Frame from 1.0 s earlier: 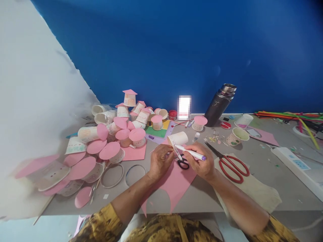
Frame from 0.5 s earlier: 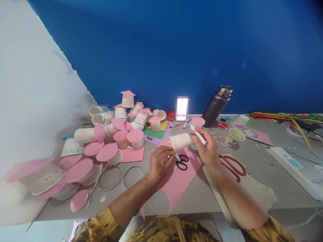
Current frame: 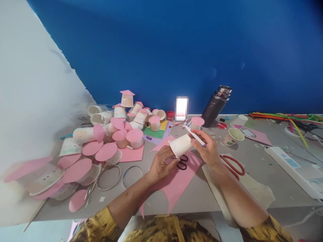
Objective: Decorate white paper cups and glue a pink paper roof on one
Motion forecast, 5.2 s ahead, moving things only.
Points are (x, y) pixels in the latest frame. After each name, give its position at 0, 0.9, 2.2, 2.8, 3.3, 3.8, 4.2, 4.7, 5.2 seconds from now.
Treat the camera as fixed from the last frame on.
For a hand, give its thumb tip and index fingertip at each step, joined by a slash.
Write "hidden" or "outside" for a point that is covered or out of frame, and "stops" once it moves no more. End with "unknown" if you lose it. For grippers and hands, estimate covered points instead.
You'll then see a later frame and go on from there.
white paper cup: (180, 145) (166, 136) hidden (170, 137) stops
white marker with purple end: (196, 136) (190, 153) (192, 151) (194, 150) (193, 152) (194, 151) (194, 150) stops
left hand: (179, 158)/(180, 156) (178, 162)/(172, 139) unknown
right hand: (190, 139)/(191, 131) (187, 152)/(183, 149) (186, 151)/(182, 149) (188, 149)/(185, 148) (185, 151)/(182, 149) (185, 150)/(183, 149) (186, 149)/(183, 149) (186, 146)/(184, 146) (186, 146)/(184, 146)

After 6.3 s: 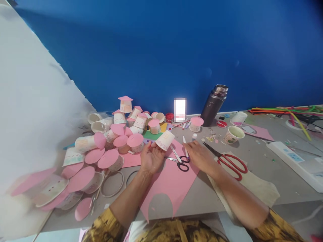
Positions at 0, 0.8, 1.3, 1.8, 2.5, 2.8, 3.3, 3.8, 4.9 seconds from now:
white paper cup: (165, 141) (161, 140) (161, 140) (161, 139) (174, 147) (174, 147) (168, 145) (168, 146) (165, 144)
left hand: (152, 141)/(155, 141) (148, 141)/(150, 143) (149, 140)/(149, 144) (148, 141)/(147, 144) (164, 144)/(167, 143) (167, 146)/(169, 144) (160, 146)/(162, 142) (161, 145)/(163, 142) (158, 145)/(160, 142)
right hand: (192, 152)/(183, 148) (182, 150)/(181, 155) (204, 131)/(203, 131) (182, 152)/(179, 154) (182, 148)/(180, 140) (182, 148)/(180, 140) (198, 125)/(197, 128) (197, 146)/(201, 157) (181, 127)/(182, 126)

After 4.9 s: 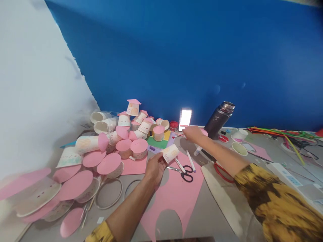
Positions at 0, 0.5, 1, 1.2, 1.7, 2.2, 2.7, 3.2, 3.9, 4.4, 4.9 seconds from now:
white paper cup: (170, 153) (170, 153) (171, 153) (171, 153) (169, 153) (169, 153) (169, 151) (166, 144) (168, 145) stops
long red paintbrush: (180, 135) (184, 136) (198, 134) (209, 128) (193, 112) (185, 118) (200, 111) (225, 148) (213, 158) (211, 159) (214, 157)
right hand: (185, 137)/(186, 136) (184, 135)/(184, 132) (195, 118)/(197, 107) (205, 116)/(202, 112) (182, 117)/(180, 119) (179, 121)/(176, 123) (188, 111)/(186, 118) (203, 143)/(199, 143) (193, 153)/(189, 153) (191, 154)/(187, 154) (193, 152)/(189, 152)

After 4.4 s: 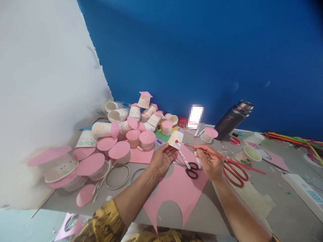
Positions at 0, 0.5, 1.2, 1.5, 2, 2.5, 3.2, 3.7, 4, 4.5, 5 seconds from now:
white paper cup: (176, 139) (176, 140) (176, 139) (176, 139) (175, 138) (187, 152) (185, 140) (178, 137) (179, 138) stops
long red paintbrush: (220, 157) (223, 156) (225, 155) (225, 155) (230, 155) (216, 161) (225, 149) (232, 158) (229, 162) stops
left hand: (168, 144)/(171, 143) (168, 144)/(171, 143) (167, 144)/(169, 142) (167, 144)/(168, 142) (167, 144)/(165, 143) (176, 150)/(180, 148) (177, 151)/(180, 140) (180, 152)/(177, 135) (181, 153)/(180, 136) (182, 154)/(180, 137) (178, 150)/(179, 140)
right hand: (198, 150)/(194, 150) (201, 149)/(196, 148) (203, 149)/(199, 148) (203, 149)/(199, 148) (209, 146)/(203, 145) (198, 148)/(196, 140) (217, 142)/(209, 138) (209, 148)/(205, 148) (203, 151)/(201, 151) stops

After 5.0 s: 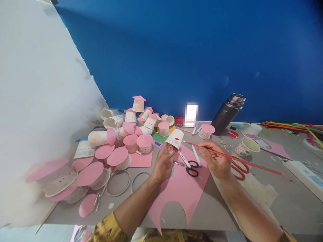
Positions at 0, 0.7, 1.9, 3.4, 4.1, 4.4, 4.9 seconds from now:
white paper cup: (175, 138) (175, 139) (175, 139) (174, 139) (176, 140) (186, 150) (190, 149)
long red paintbrush: (227, 155) (224, 156) (224, 156) (228, 156) (228, 156) (215, 157) (217, 152)
left hand: (174, 150)/(175, 140) (165, 145)/(168, 140) (160, 143)/(167, 139) (159, 143)/(164, 139) (161, 143)/(167, 140) (169, 144)/(182, 146) (185, 165)/(187, 152)
right hand: (200, 147)/(198, 148) (199, 147)/(197, 149) (198, 148)/(196, 150) (201, 148)/(199, 150) (208, 141)/(203, 138) (195, 147)/(195, 137) (200, 143)/(198, 134)

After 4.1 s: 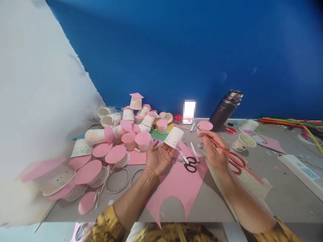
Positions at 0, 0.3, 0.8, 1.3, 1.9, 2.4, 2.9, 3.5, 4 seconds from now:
white paper cup: (174, 137) (184, 147) (188, 145) (172, 136) stops
long red paintbrush: (225, 151) (212, 153) (214, 147) (229, 148) (224, 154) (226, 154) (226, 153) (224, 154) (223, 154)
left hand: (159, 140)/(165, 137) (167, 141)/(180, 143) (183, 161)/(185, 148) (165, 141)/(170, 136) (166, 143)/(173, 135) (164, 141)/(172, 136) (159, 138)/(170, 133) (157, 137)/(169, 134) (155, 137)/(168, 134)
right hand: (205, 137)/(201, 135) (193, 143)/(193, 133) (197, 139)/(196, 131) (208, 140)/(201, 141) (200, 146)/(195, 147) (201, 145)/(196, 146) (201, 145)/(196, 146) stops

